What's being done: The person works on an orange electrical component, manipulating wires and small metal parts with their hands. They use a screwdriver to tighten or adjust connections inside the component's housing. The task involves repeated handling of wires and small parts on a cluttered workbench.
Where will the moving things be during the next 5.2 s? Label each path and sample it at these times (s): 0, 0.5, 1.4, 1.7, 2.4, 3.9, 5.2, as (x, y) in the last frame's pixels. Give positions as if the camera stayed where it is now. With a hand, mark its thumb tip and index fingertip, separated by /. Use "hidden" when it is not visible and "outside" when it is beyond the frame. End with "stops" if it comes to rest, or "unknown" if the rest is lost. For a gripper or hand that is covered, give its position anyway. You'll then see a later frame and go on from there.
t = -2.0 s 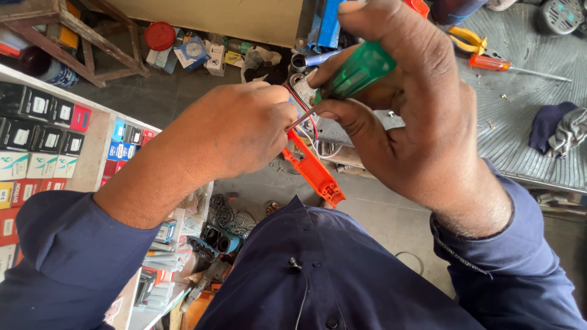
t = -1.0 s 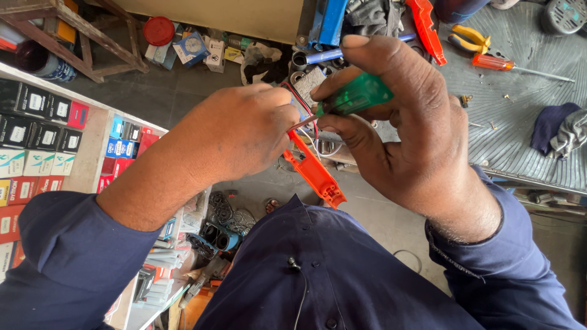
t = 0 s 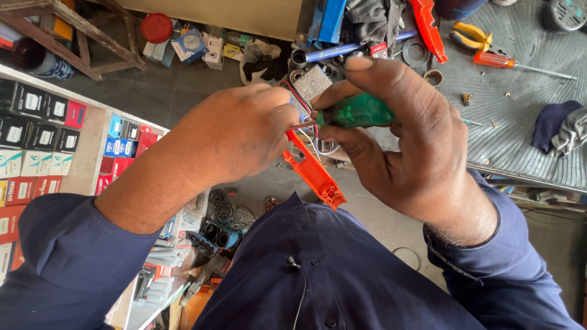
green-handled screwdriver: (356, 113) (359, 158) (322, 161) (290, 136) (313, 112) (311, 118) hidden
left hand: (282, 136)/(279, 127) (231, 126)/(236, 104) (205, 122)/(216, 98) (216, 122)/(231, 104) (282, 137)/(261, 100) (287, 133)/(267, 102) (287, 133)/(267, 105)
right hand: (325, 128)/(367, 68) (331, 179)/(366, 151) (329, 190)/(336, 165) (283, 172)/(285, 145) (299, 151)/(317, 122) (318, 151)/(330, 125) (394, 76)/(350, 127)

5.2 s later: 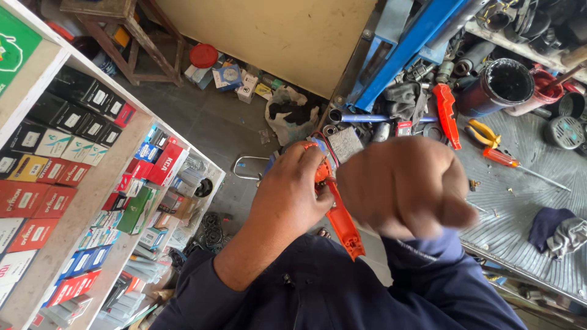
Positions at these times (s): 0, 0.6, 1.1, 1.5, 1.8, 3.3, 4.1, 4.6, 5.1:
green-handled screwdriver: hidden (390, 175) (391, 197) (430, 174) (432, 188) (431, 230) (501, 223) (399, 222) hidden
small silver screw: hidden hidden (278, 161) (282, 181) (283, 190) (284, 205) (312, 206) hidden hidden
left hand: (326, 186)/(317, 159) (326, 185)/(306, 157) (275, 164)/(287, 158) (271, 183)/(274, 181) (275, 194)/(281, 194) (280, 207)/(284, 202) (300, 208)/(309, 199) (311, 201)/(321, 189) (305, 200)/(315, 177)
right hand: (479, 190)/(412, 205) (392, 172)/(408, 145) (430, 244)/(427, 225) (509, 182)/(447, 161) (416, 188)/(449, 167) (422, 235)/(455, 228) (469, 225)/(537, 215) (380, 222)/(403, 196) (367, 216)/(366, 183)

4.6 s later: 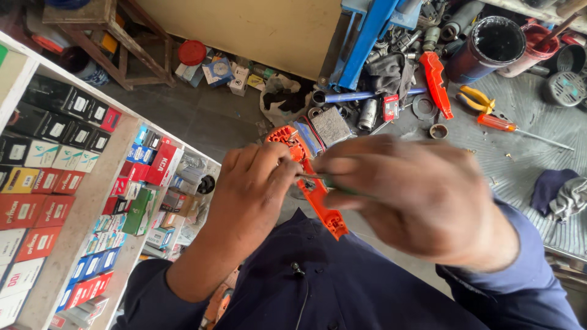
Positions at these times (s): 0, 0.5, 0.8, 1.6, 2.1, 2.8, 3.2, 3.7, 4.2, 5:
green-handled screwdriver: (349, 191) hidden hidden (353, 182) (350, 174) (350, 178) (349, 180) (345, 200) (332, 197) (311, 193)
left hand: (286, 183)/(293, 169) (284, 183)/(291, 158) (295, 186)/(297, 158) (305, 180)/(299, 166) (303, 184)/(297, 168) (302, 189)/(300, 169) (425, 241)/(386, 189) (359, 270)/(378, 228) (337, 255)/(353, 241) (332, 273)/(346, 222)
right hand: (336, 193)/(343, 161) (323, 188)/(304, 151) (326, 195)/(318, 168) (358, 208)/(335, 198) (351, 205)/(330, 189) (342, 217)/(334, 187) (322, 188)/(341, 158) (343, 216)/(326, 191) (325, 228)/(326, 212) (294, 198)/(313, 181)

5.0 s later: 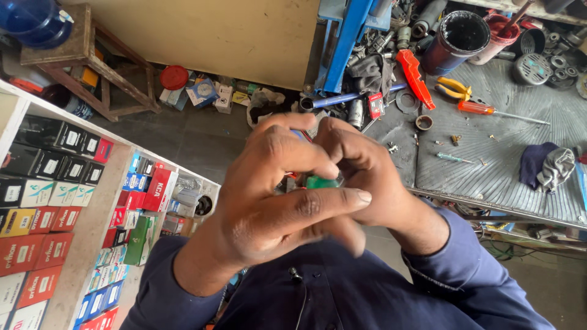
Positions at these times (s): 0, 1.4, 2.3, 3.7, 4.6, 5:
green-handled screwdriver: (321, 183) hidden hidden (318, 184) (345, 166) (359, 156)
left hand: (353, 250)/(360, 199) (353, 198)/(354, 187) (346, 203)/(344, 212) (328, 199)/(359, 187) (359, 191)/(360, 182) (370, 164)/(376, 167)
right hand: (304, 193)/(319, 175) (320, 201)/(320, 183) (313, 190)/(311, 181) (316, 188)/(309, 155) (314, 188)/(300, 187) (315, 193)/(304, 185)

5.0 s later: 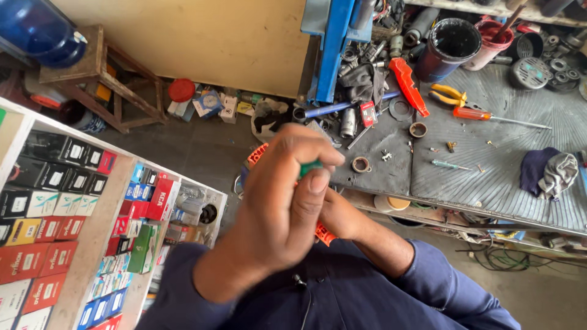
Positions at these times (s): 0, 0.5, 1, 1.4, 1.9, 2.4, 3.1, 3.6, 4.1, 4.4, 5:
green-handled screwdriver: (310, 169) hidden hidden hidden (285, 196) (279, 196) (243, 226) (260, 219) (241, 218) (225, 253) (366, 216)
left hand: (317, 177)/(329, 179) (338, 195)/(345, 189) (317, 179)/(334, 173) (314, 200)/(325, 208) (323, 198)/(312, 194) (296, 206)/(295, 201) (241, 252)/(242, 221) (258, 254)/(246, 234) (274, 217)/(265, 201) (253, 239)/(240, 224) (369, 239)/(390, 221)
right hand: (301, 202)/(290, 195) (305, 213)/(294, 206) (302, 200)/(287, 194) (300, 215)/(287, 195) (294, 193)/(289, 201) (293, 190)/(291, 202) (449, 131)/(447, 94) (448, 119)/(438, 92) (456, 224)/(440, 184) (455, 238)/(446, 197) (385, 198)/(362, 195)

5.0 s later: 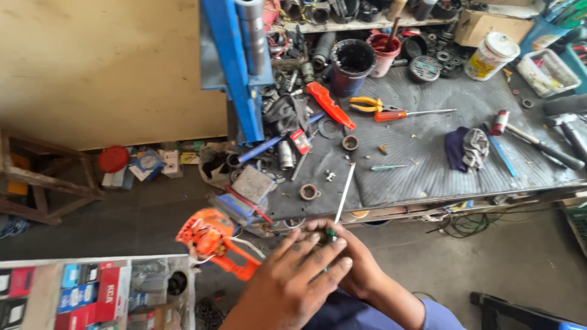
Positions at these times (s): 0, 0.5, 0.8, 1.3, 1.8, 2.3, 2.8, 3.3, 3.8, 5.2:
green-handled screwdriver: (327, 246) (434, 159) (419, 155) (414, 137) stops
small brass switch part: (382, 149) (382, 149) (382, 149) (383, 149) (387, 149) (374, 187) (354, 239) (321, 269) (276, 313) outside
left hand: (329, 283)/(342, 259) (318, 257)/(314, 231) (315, 254)/(309, 228) (312, 248)/(309, 225) (298, 252)/(313, 229) (312, 228)/(317, 208) (355, 240)/(352, 227) (308, 279)/(305, 262) outside/(245, 297) outside
right hand: (337, 226)/(314, 229) (430, 158)/(440, 134) (414, 154)/(421, 136) (391, 158)/(380, 140) (387, 157)/(385, 142) (380, 199)/(379, 178) (356, 250)/(353, 229) (320, 286)/(311, 264) outside/(250, 321) outside

